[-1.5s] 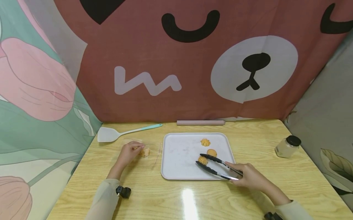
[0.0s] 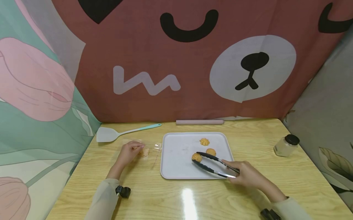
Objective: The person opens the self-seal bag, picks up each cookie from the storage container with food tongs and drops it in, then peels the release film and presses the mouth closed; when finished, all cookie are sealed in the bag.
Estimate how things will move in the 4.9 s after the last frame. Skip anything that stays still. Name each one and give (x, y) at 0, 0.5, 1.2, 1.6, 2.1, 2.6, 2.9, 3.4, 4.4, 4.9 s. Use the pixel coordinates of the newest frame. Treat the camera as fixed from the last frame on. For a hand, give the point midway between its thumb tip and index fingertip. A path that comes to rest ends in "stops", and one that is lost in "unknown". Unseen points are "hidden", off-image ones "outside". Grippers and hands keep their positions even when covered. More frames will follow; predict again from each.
black-tipped metal tongs: (217, 166) (200, 161) (181, 159) (175, 156) (167, 154) (163, 153) (162, 152) (159, 153) (170, 155) (186, 152)
round ridged cookie: (197, 158) (180, 154) (161, 155) (155, 153) (148, 151) (145, 149) hidden hidden (144, 150) (144, 150)
right hand: (226, 170) (208, 165) (188, 161) (180, 158) (172, 156) (166, 154) (164, 154) (161, 155) (174, 157) (191, 156)

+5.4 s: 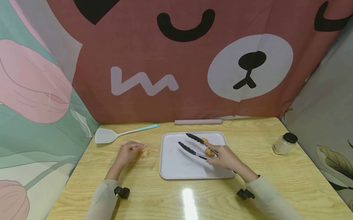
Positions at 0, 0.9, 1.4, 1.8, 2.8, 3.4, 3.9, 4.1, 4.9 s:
black-tipped metal tongs: (203, 150) (221, 150) (222, 151) (221, 151) (221, 150) (204, 152) (183, 156) (176, 159) (170, 158)
flower-shaped swirl cookie: (205, 141) (205, 141) (205, 141) (204, 141) (202, 140) (186, 143) (163, 150) (158, 153) (151, 155)
right hand: (207, 152) (225, 150) (225, 152) (224, 152) (224, 151) (209, 154) (188, 159) (182, 160) (172, 160)

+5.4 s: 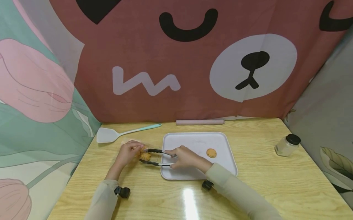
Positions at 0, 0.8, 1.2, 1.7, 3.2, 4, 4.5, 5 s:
black-tipped metal tongs: (164, 158) (156, 155) (154, 154) (158, 154) (183, 148) (207, 152) (219, 154) (229, 159)
flower-shaped swirl cookie: (146, 157) (139, 157) stops
right hand: (168, 160) (161, 156) (159, 155) (163, 155) (188, 149) (213, 155) (225, 158) (236, 162)

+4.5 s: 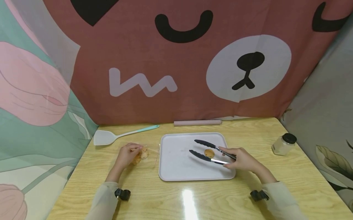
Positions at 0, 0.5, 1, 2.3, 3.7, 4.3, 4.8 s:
black-tipped metal tongs: (216, 155) (226, 159) (228, 162) (226, 160) (183, 157) (172, 156) (165, 155)
round flat cookie: (210, 153) (210, 153) (210, 153) (207, 152) (163, 155) (152, 155) (146, 155)
right hand: (223, 158) (234, 162) (235, 165) (233, 164) (189, 159) (176, 156) (169, 156)

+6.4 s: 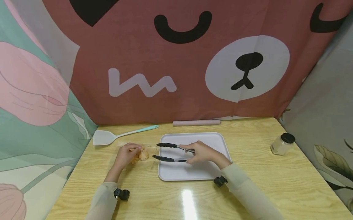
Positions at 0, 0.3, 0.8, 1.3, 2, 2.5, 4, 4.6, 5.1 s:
black-tipped metal tongs: (178, 153) (189, 153) (204, 153) (215, 153) (238, 150) (245, 151) (243, 152) stops
right hand: (183, 155) (194, 154) (210, 155) (220, 154) (241, 148) (249, 148) (246, 146) (213, 136) (180, 137)

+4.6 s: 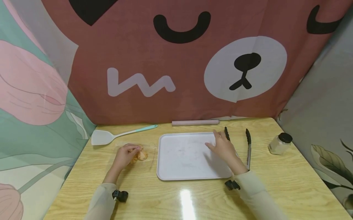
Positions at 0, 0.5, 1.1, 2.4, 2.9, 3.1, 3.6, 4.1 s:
left hand: (141, 149) (141, 150) (140, 149) (149, 139) (150, 144) stops
right hand: (212, 136) (178, 137) (156, 146) (149, 144) (152, 143) stops

